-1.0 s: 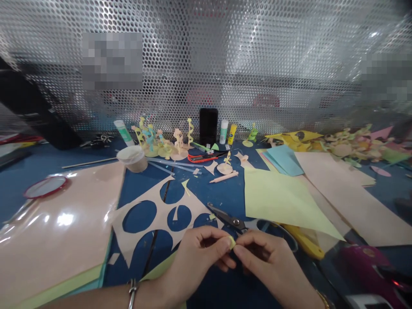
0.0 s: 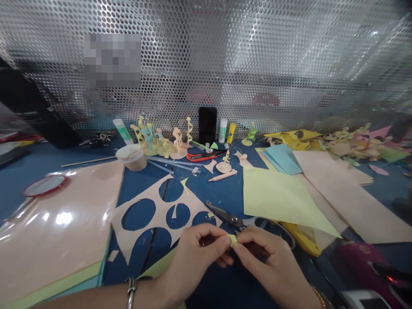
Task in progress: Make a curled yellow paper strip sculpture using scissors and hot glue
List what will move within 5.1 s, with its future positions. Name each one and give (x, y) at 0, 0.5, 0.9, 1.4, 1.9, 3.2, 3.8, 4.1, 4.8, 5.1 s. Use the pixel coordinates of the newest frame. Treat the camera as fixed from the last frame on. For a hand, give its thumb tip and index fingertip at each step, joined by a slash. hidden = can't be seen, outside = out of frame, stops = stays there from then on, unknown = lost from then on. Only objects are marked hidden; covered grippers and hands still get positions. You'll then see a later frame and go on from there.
left hand: (233, 237)/(232, 246) (232, 236)/(228, 231) (235, 244)/(231, 239) (236, 247)/(233, 236) (236, 244)/(236, 232) (234, 241)/(232, 244) (233, 242)/(232, 248) (235, 243)/(232, 243) (234, 236)/(231, 247) (234, 239)/(232, 239)
right hand: (234, 242)/(232, 254) (239, 237)/(232, 239) (234, 243)/(232, 249) (233, 241)/(234, 251) (237, 241)/(233, 240) (233, 244)/(233, 250) (234, 241)/(235, 250) (232, 241)/(234, 248) (236, 234)/(235, 248) (235, 240)/(231, 240)

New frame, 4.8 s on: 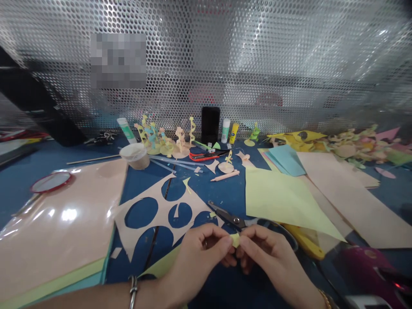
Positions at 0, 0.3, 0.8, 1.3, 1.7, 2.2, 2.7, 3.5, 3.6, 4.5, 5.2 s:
small yellow paper star: (235, 240) (235, 243) (236, 244) (236, 246) (235, 245) (235, 245) (234, 244) (236, 247) stops
left hand: (236, 237)/(233, 248) (236, 239)/(234, 240) (238, 250)/(237, 239) (235, 250)/(236, 239) (236, 251)/(235, 233) (238, 252)/(236, 240) (236, 246)/(231, 238) (239, 248)/(236, 241) (240, 248)/(237, 242) (242, 256)/(238, 243) (240, 260)/(245, 241)
right hand: (238, 235)/(237, 248) (237, 241)/(234, 240) (237, 247)/(236, 237) (242, 247)/(240, 245) (242, 248)/(241, 248) (240, 250)/(240, 250) (238, 251)/(237, 245) (242, 246)/(240, 250) (242, 246)/(240, 251) (245, 245)/(244, 256) (243, 246)/(241, 254)

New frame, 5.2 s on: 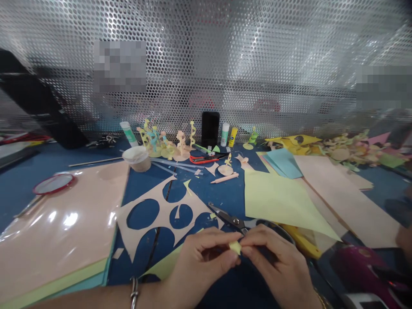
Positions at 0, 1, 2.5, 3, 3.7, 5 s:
small yellow paper star: (236, 247) (238, 246) (236, 246) (238, 247) (239, 251) (226, 269)
left hand: (241, 257)/(244, 239) (241, 254)/(237, 241) (239, 253)/(235, 235) (238, 253)/(237, 246) (238, 249)/(236, 245) (204, 204)/(212, 206)
right hand: (243, 245)/(241, 252) (244, 244)/(243, 249) (244, 245)/(242, 248) (244, 247)/(242, 251) (246, 249)/(244, 252) (234, 262)/(230, 273)

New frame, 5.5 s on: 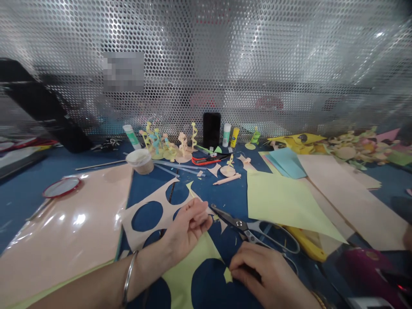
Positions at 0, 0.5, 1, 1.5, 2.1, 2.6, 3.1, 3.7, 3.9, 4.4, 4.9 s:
left hand: (207, 203)/(196, 215) (211, 217)/(191, 214) (210, 217)/(191, 214) (211, 207)/(193, 216) (206, 204)/(194, 211) (207, 207)/(195, 212) (207, 210)/(210, 192) (187, 187)/(212, 191) (189, 187)/(212, 190) (191, 188)/(212, 190) (192, 190)/(215, 193)
right hand: (234, 268)/(232, 280) (235, 272)/(232, 284) (235, 271)/(232, 283) (235, 270)/(232, 284) (234, 271)/(231, 284) (235, 271)/(231, 283) (235, 271)/(232, 284) (237, 271)/(243, 268) (252, 241)/(281, 251) (264, 240)/(278, 251) (250, 252)/(247, 240)

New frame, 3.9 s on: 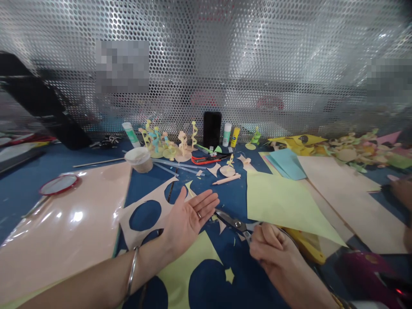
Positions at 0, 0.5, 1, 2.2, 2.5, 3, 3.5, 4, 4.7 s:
small yellow paper star: (229, 276) (229, 276) (229, 276) (234, 248) (238, 251) (239, 255) (240, 260) (241, 263) (239, 257)
left hand: (188, 187)/(211, 190) (190, 188)/(211, 190) (192, 189)/(214, 193) (241, 255)/(235, 245) (239, 254)/(240, 248) (233, 254)/(235, 254) (230, 253)/(236, 259) (231, 253)/(235, 262) (231, 255)/(234, 258)
right hand: (251, 242)/(280, 253) (264, 242)/(277, 253) (250, 253)/(246, 241) (243, 251)/(240, 251) (245, 251)/(244, 255) (245, 252)/(245, 258) (247, 255)/(247, 264) (246, 256)/(246, 266) (247, 260)/(246, 263)

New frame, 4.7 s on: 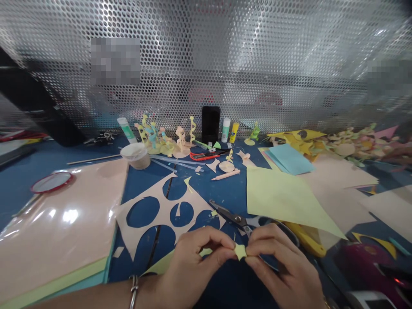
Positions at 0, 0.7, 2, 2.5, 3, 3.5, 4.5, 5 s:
left hand: (232, 250)/(234, 253) (232, 250)/(237, 256) (233, 252)/(240, 256) (232, 251)/(239, 262) (232, 250)/(239, 260) (232, 248)/(237, 256) (234, 252)/(239, 257) (234, 251)/(239, 259)

